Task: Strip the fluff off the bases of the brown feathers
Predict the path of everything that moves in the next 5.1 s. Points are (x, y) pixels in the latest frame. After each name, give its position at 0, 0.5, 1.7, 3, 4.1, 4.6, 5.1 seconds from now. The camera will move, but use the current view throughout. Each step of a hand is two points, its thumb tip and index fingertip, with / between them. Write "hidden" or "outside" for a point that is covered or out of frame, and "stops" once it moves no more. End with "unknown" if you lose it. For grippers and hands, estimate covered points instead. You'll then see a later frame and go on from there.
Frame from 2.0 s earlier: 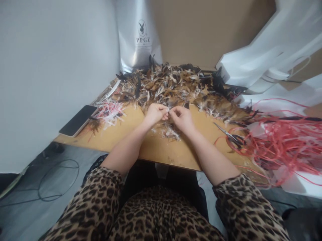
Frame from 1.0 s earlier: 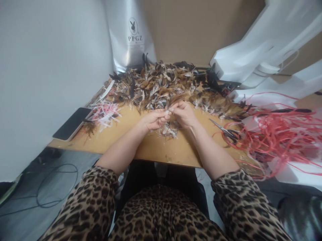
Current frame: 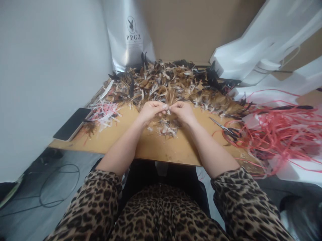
brown feather with pale fluffy base: (170, 100) (168, 101) (168, 106) (166, 107) stops
left hand: (168, 106)/(167, 108) (170, 111)/(169, 113) (168, 114)/(166, 114) (166, 114)/(164, 112) stops
right hand: (169, 108)/(171, 110) (167, 111)/(170, 112) (169, 111)/(169, 110) (167, 111)/(166, 111) (167, 115)/(166, 116) stops

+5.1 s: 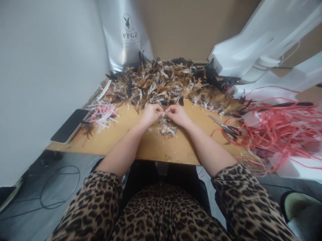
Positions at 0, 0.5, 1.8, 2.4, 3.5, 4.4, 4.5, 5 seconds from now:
brown feather with pale fluffy base: (165, 108) (166, 109) (165, 103) (169, 103) (168, 100) stops
left hand: (162, 113)/(163, 113) (163, 114)/(162, 114) (166, 108)/(165, 111) (168, 112)/(165, 112) (167, 107)/(165, 108) stops
right hand: (166, 114)/(166, 114) (170, 112)/(170, 112) (168, 109)/(167, 108) (166, 108)/(169, 107) (168, 104)/(170, 104) (166, 105)/(172, 109) (167, 105)/(172, 109) (166, 108)/(171, 109)

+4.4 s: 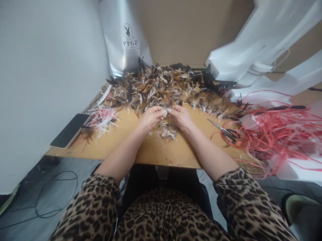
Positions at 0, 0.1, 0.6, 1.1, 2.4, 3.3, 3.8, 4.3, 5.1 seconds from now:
brown feather with pale fluffy base: (168, 104) (168, 104) (167, 104) (166, 103) (166, 99) (209, 98) hidden hidden hidden
left hand: (168, 112)/(164, 111) (168, 111)/(164, 111) (167, 112)/(164, 112) (167, 112)/(163, 111) (169, 109)/(163, 109) (161, 104)/(160, 104) (151, 99)/(150, 100) (141, 95)/(142, 96) (142, 99)/(143, 99)
right hand: (166, 109)/(172, 113) (167, 109)/(171, 113) (166, 112)/(171, 113) (166, 111)/(171, 113) (167, 108)/(171, 112) (203, 105)/(202, 108) (203, 95)/(202, 94) (190, 97)/(188, 96) (162, 107)/(158, 105)

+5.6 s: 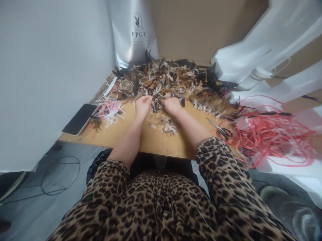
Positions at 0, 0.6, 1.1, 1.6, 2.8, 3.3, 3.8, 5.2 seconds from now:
brown feather with gray fluffy base: hidden hidden hidden hidden (157, 97) (167, 105) (172, 102) (169, 104)
left hand: (152, 98)/(152, 98) (152, 99)/(152, 98) (149, 97)/(149, 95) (148, 94)/(147, 92) (157, 97)/(156, 94) (165, 103)/(167, 101) (167, 102)/(168, 102) (167, 104)/(166, 105)
right hand: (165, 104)/(163, 105) (171, 101)/(164, 95) (175, 106)/(170, 97) (165, 112)/(166, 112) (169, 109)/(170, 111) (169, 100)/(168, 107) (176, 98)/(175, 100) (171, 103)/(173, 104)

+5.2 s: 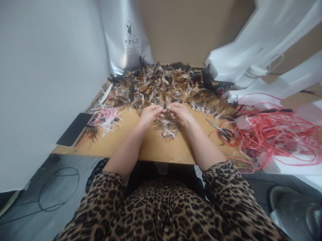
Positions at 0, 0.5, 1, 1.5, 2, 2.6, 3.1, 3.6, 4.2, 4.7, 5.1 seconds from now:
left hand: (164, 108)/(163, 109) (166, 110)/(165, 112) (166, 113)/(165, 113) (168, 114)/(165, 114) (164, 110)/(163, 112) (163, 110)/(163, 111) (164, 111)/(163, 112) (163, 111)/(163, 111) (163, 110)/(164, 110) (164, 111)/(164, 112) (165, 113)/(164, 114)
right hand: (167, 107)/(169, 108) (165, 109)/(168, 109) (165, 110)/(167, 110) (164, 109)/(167, 110) (170, 107)/(171, 108) (169, 106)/(171, 108) (171, 103)/(173, 105) (170, 105)/(175, 104) (165, 108)/(167, 109) stops

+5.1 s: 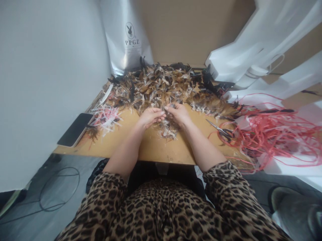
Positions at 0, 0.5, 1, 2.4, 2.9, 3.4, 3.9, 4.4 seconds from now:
brown feather with gray fluffy base: (168, 107) (168, 108) (164, 108) (165, 111) (165, 106) (164, 107) (158, 104) (160, 106)
left hand: (165, 113)/(164, 114) (167, 115)/(167, 115) (159, 110)/(162, 108) (166, 113)/(164, 114) (164, 110)/(162, 112) (165, 113)/(165, 113) (160, 105)/(158, 107) (162, 107)/(160, 109)
right hand: (165, 107)/(167, 108) (165, 107)/(167, 109) (167, 111)/(164, 103) (167, 113)/(165, 112) (170, 103)/(172, 105) (163, 108)/(168, 110) (172, 105)/(173, 106) (176, 119)/(176, 120)

